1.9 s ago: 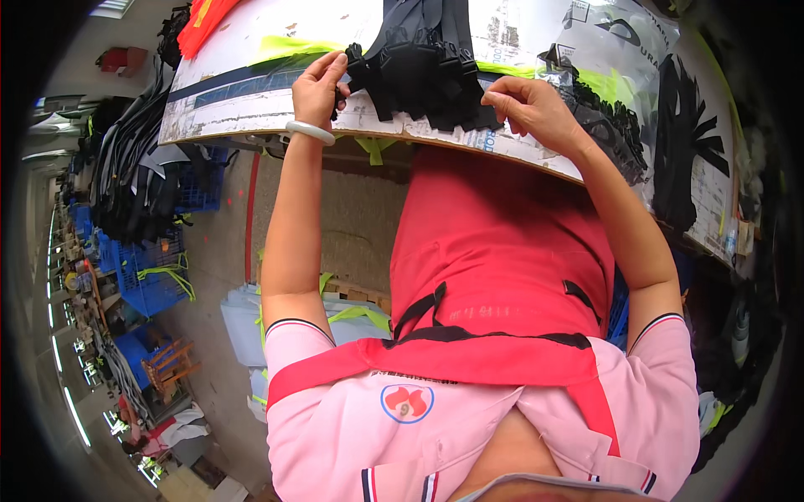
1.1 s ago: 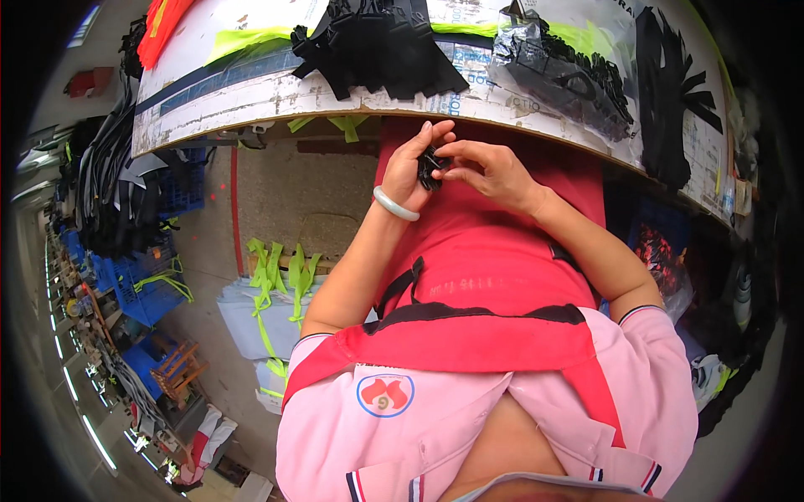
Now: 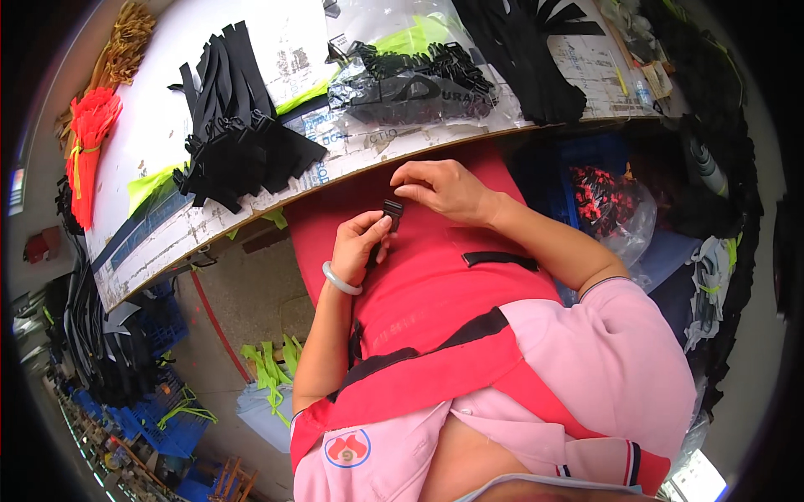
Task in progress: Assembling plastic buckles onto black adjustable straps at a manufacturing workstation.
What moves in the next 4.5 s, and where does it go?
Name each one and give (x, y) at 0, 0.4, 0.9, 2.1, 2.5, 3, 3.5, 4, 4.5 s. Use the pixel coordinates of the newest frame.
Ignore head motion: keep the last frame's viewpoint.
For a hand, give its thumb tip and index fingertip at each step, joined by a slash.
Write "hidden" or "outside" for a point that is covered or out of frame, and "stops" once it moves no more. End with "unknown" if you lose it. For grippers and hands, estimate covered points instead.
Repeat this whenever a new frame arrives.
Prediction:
black plastic buckle: (392, 211) (371, 204) (443, 171) (360, 164) (346, 168) (370, 180) (347, 186) (354, 184) (346, 198)
black webbing strap: hidden hidden (480, 94) (412, 225) (404, 220) (405, 200) (465, 208) (427, 222) (405, 236)
left hand: (383, 219)/(390, 218) (364, 209)/(377, 209) (436, 182)/(442, 176) (361, 181)/(364, 170) (350, 186)/(348, 174) (357, 189)/(369, 180) (346, 190)/(356, 202) (353, 195)/(353, 190) (340, 208)/(341, 195)
right hand: (408, 185)/(406, 177) (544, 112)/(541, 94) (461, 170)/(461, 181) (396, 194)/(391, 204) (389, 191)/(380, 189) (384, 172)/(373, 167) (435, 88)/(419, 90) (381, 198)/(388, 209) (351, 193)/(358, 202)

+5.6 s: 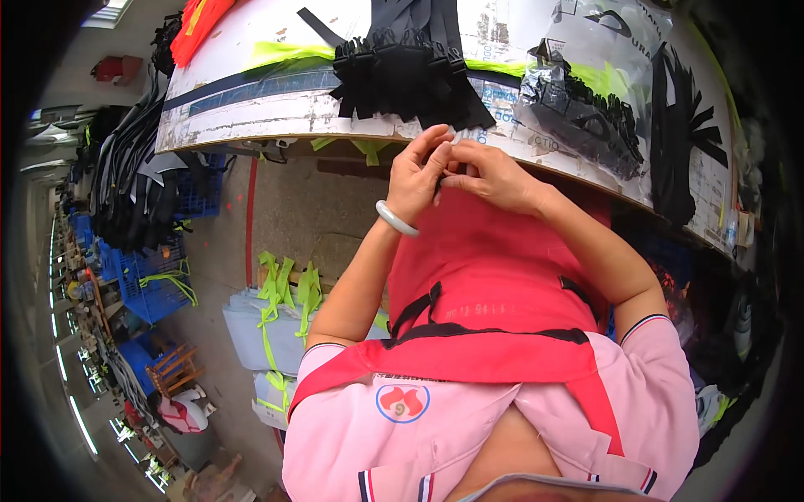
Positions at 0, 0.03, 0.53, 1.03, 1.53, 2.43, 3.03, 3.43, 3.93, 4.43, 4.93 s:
black plastic buckle: (450, 167) (455, 170) (490, 184) (512, 194) (574, 171) (505, 165) (478, 152) (500, 164) (488, 153) (373, 138) (358, 157)
black webbing strap: hidden hidden hidden hidden (598, 151) (601, 158) (509, 210) (504, 200) (490, 187) (450, 74) (474, 156)
left hand: (436, 136)/(438, 122) (451, 144)/(453, 129) (491, 191)/(495, 195) (504, 193)/(510, 200) (569, 171)/(568, 179) (503, 174)/(498, 166) (473, 170)/(477, 162) (482, 169)/(485, 153) (474, 152)/(478, 164) (372, 143)/(381, 154) (357, 160)/(365, 166)
right hand: (453, 174)/(452, 163) (451, 185)/(453, 172) (508, 190)/(512, 184) (665, 182)/(669, 173) (579, 205)/(571, 192) (616, 134)/(605, 123) (505, 187)/(502, 194) (516, 167)/(504, 158) (493, 162)/(486, 160) outside (418, 83)/(413, 87)

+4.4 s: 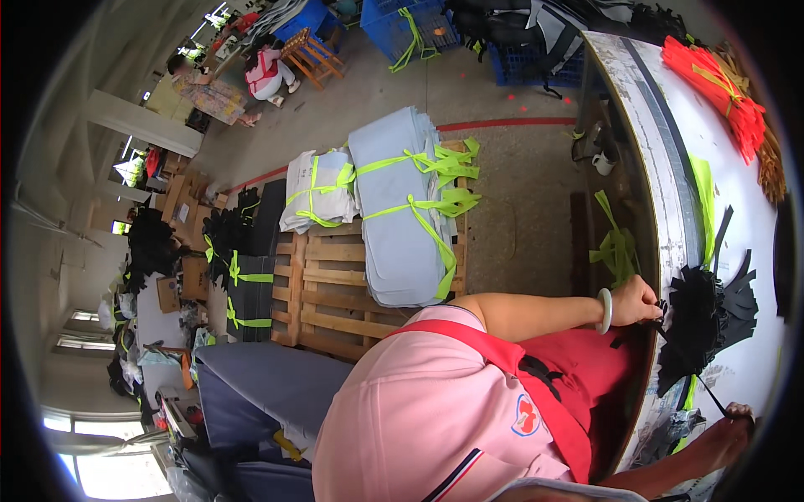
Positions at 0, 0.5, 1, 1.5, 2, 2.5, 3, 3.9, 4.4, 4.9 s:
black plastic buckle: (660, 314) (645, 301) (645, 328) (640, 362) (736, 313) hidden hidden hidden hidden hidden
black webbing strap: (699, 376) (652, 401) (618, 381) (597, 385) (738, 330) hidden hidden hidden hidden hidden
black plastic buckle: hidden hidden hidden hidden hidden hidden (650, 376) (622, 399) (613, 392) (606, 389)
left hand: (656, 314)/(647, 319) (644, 302)/(637, 305) (640, 333)/(638, 330) (632, 360)/(637, 358) (733, 317)/(734, 311) (677, 349)/(689, 352) (660, 366)/(657, 383) (618, 399)/(621, 398) (609, 395)/(609, 396) (604, 392)/(605, 392)

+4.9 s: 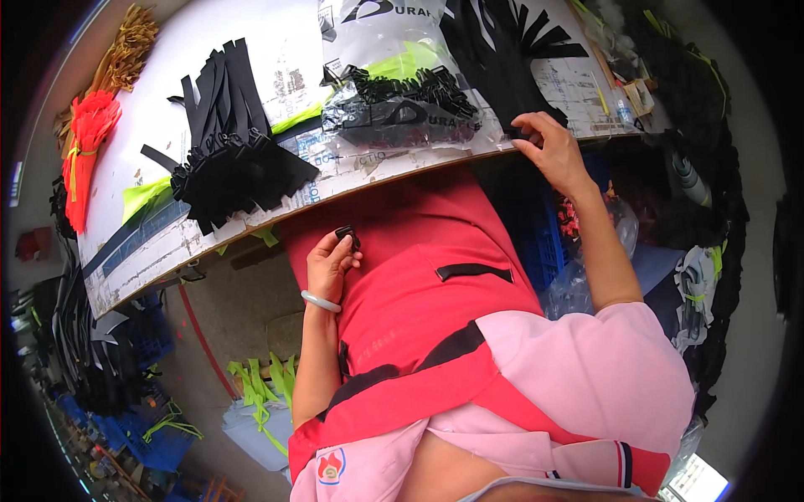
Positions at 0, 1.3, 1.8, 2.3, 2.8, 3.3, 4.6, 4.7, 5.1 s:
black plastic buckle: (345, 235) (362, 234) (377, 213) (381, 201) (388, 178) (424, 183) (319, 233) (317, 222) (292, 240)
black webbing strap: hidden hidden hidden hidden (487, 60) (461, 111) (325, 230) (334, 223) (302, 245)
left hand: (348, 238)/(351, 231) (367, 238)/(370, 235) (382, 219)/(385, 218) (388, 208)/(388, 204) (395, 185)/(396, 181) (428, 196)/(426, 188) (316, 249)/(307, 233) (316, 241)/(304, 227) (277, 238)/(291, 234)
right hand: (520, 142)/(521, 126) (497, 124)/(496, 103) (518, 124)/(509, 112) (517, 110)/(513, 101) (507, 84)/(494, 81) (458, 126)/(443, 131) (324, 219)/(318, 215) (330, 213)/(324, 211) (298, 237)/(290, 238)

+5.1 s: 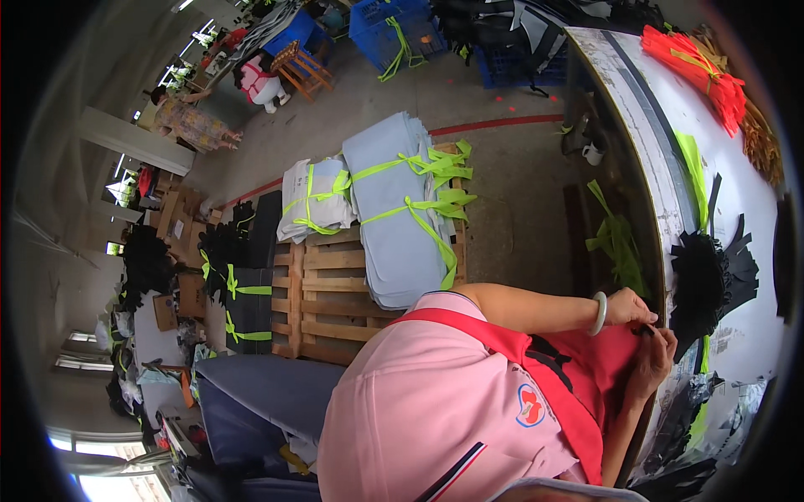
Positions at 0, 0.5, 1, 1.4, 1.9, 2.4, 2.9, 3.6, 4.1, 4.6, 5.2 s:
black plastic buckle: (646, 328) (640, 305) (651, 316) (651, 325) (645, 351) (719, 293) hidden hidden hidden hidden hidden
black webbing strap: (641, 336) (667, 374) (619, 372) (624, 370) (700, 354) (736, 298) hidden hidden hidden hidden hidden
handful of black plastic buckles: hidden hidden hidden hidden hidden hidden hidden (699, 429) (633, 387) (615, 383) (613, 373)
left hand: (653, 318)/(648, 327) (642, 300)/(636, 304) (649, 319)/(647, 319) (645, 330)/(648, 326) (646, 343)/(652, 348) (716, 300)/(720, 292) (684, 439)/(698, 429) (700, 433)/(702, 431) (647, 403)/(641, 406) (632, 383)/(625, 394) (636, 364)/(633, 371)
right hand: (649, 337)/(650, 330) (737, 422)/(742, 406) (642, 346)/(635, 352) (655, 338)/(646, 343) unknown

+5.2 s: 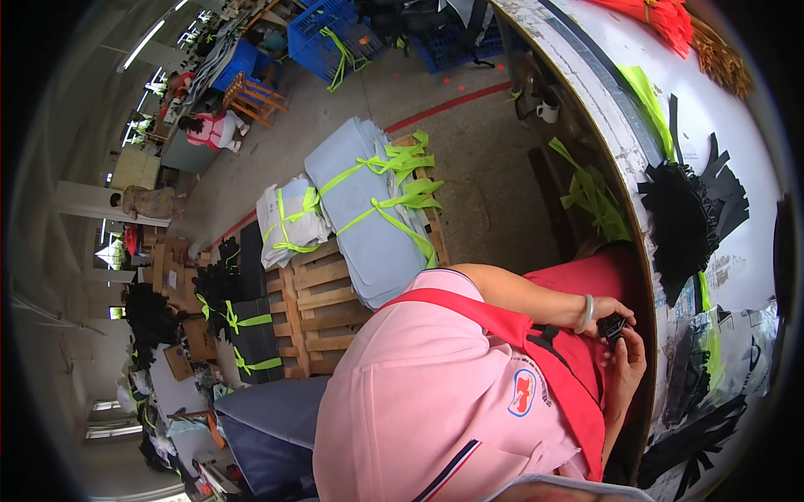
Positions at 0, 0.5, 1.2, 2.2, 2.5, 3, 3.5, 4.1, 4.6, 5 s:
handful of black plastic buckles: (609, 328) (598, 330) (602, 339) (622, 380) (629, 360) (639, 326) (634, 325) (628, 325) stops
black plastic buckle: hidden (623, 336) (619, 340) (639, 394) (605, 356) (657, 344) (647, 351) (650, 329) (648, 329) (648, 335)
black webbing strap: hidden hidden hidden (673, 419) (647, 404) (624, 373) (633, 361) (671, 423) (610, 385) (616, 370)
left hand: (632, 314)/(631, 321) (620, 336)/(627, 331) (618, 344)/(612, 346) (635, 396)/(626, 395) (601, 354)/(602, 349) (645, 345)/(646, 347) (639, 345)/(649, 343) (652, 330)/(640, 333) (647, 332)/(644, 331) (643, 336)/(647, 332)
right hand: (621, 339)/(622, 332) (632, 337)/(628, 327) (658, 425)/(663, 422) (632, 423)/(639, 421) (675, 439)/(675, 425) (641, 370)/(635, 365) (654, 365)/(652, 355) (696, 480)/(709, 471) (634, 360)/(626, 367) (650, 342)/(640, 344)

